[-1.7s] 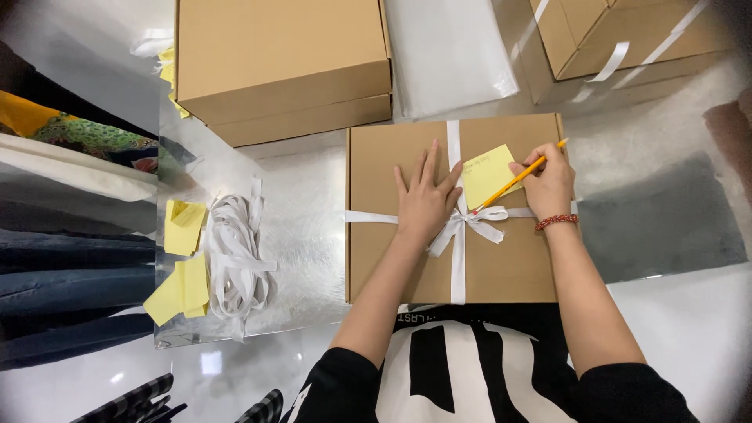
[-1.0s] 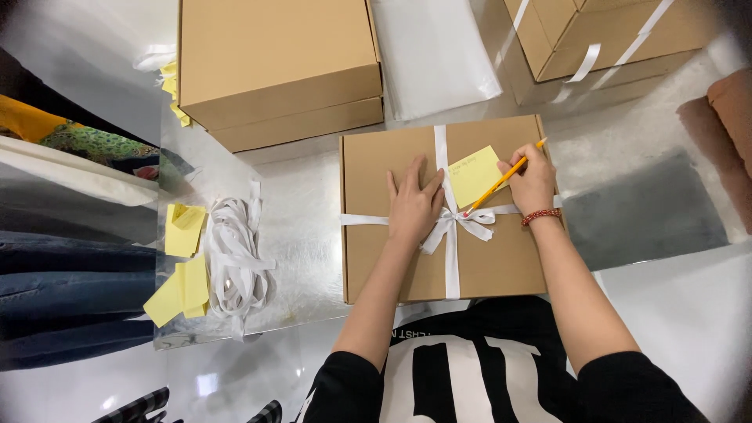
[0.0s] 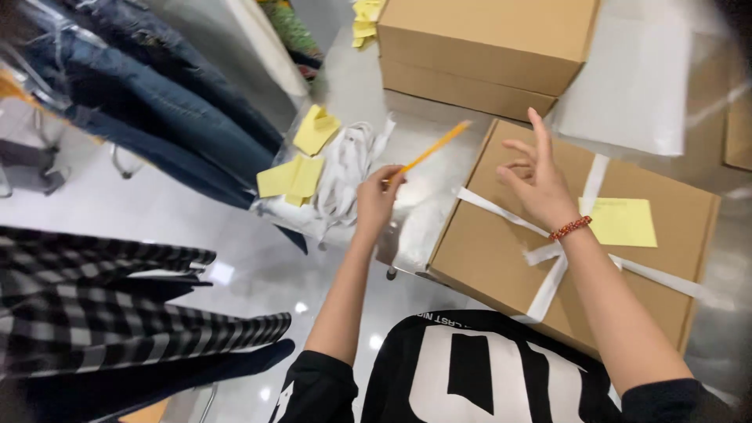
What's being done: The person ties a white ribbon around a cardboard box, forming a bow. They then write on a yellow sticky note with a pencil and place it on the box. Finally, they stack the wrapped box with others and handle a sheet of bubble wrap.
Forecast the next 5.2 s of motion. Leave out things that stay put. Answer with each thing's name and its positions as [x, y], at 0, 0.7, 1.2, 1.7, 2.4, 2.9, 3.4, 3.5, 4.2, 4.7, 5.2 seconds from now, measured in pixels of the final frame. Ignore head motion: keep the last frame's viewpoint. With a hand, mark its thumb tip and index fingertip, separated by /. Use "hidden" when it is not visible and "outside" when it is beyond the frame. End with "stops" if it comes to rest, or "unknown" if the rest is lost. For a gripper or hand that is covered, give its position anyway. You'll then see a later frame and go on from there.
cardboard box with white ribbon bow and yellow note: [572, 241] [572, 241] [584, 237] [615, 239] outside outside outside outside hidden hidden hidden
yellow pencil: [428, 152] [320, 157] [312, 174] stops
clear plastic bag: [623, 82] [623, 82] [623, 82] [623, 82] [623, 82] [623, 82] [623, 82] [623, 82] [623, 82] [623, 82] [641, 72]
left hand: [401, 175]/[402, 165] [334, 186]/[313, 169] [479, 183]/[474, 177] [502, 178]/[493, 179] outside outside outside outside [679, 223]/[648, 190] [603, 248]/[581, 208] [536, 208]/[519, 170]
right hand: [503, 173]/[535, 112] [562, 196]/[573, 168] [699, 345]/[684, 334] [717, 361]/[703, 341] outside outside outside outside [740, 273]/[751, 252] [652, 202]/[670, 186] [638, 150]/[668, 140]

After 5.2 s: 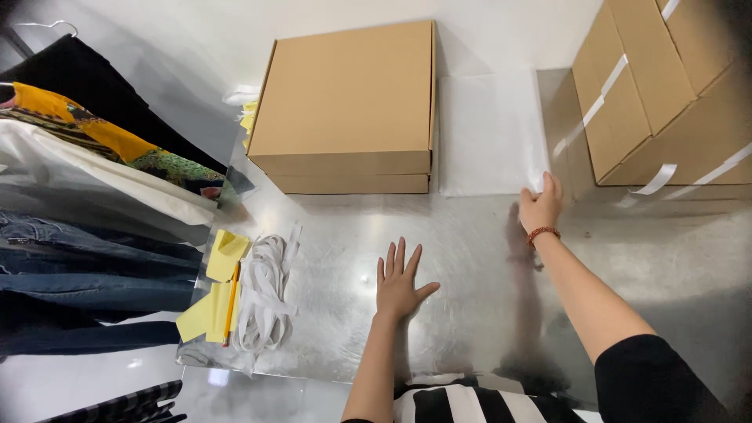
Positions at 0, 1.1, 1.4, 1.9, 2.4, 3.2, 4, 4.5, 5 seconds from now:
clear plastic bag: [491, 133] [526, 240] [514, 240] [517, 244] [529, 276] [538, 254] [561, 269] [559, 271] [535, 276]
left hand: [441, 284]/[419, 247] [450, 235]/[465, 238] [472, 262]/[462, 249] [475, 265]/[481, 262] [480, 286]/[476, 288] [547, 355]/[530, 330] [500, 356]/[488, 337] [494, 347]/[491, 347] [484, 327]/[480, 287]
right hand: [522, 191]/[544, 175] [623, 263]/[636, 256] [588, 292]/[596, 279] [493, 287]/[491, 275] [625, 243]/[622, 238] [516, 310]/[505, 291] [637, 334]/[628, 325] [517, 369]/[509, 342] [574, 335]/[616, 302]

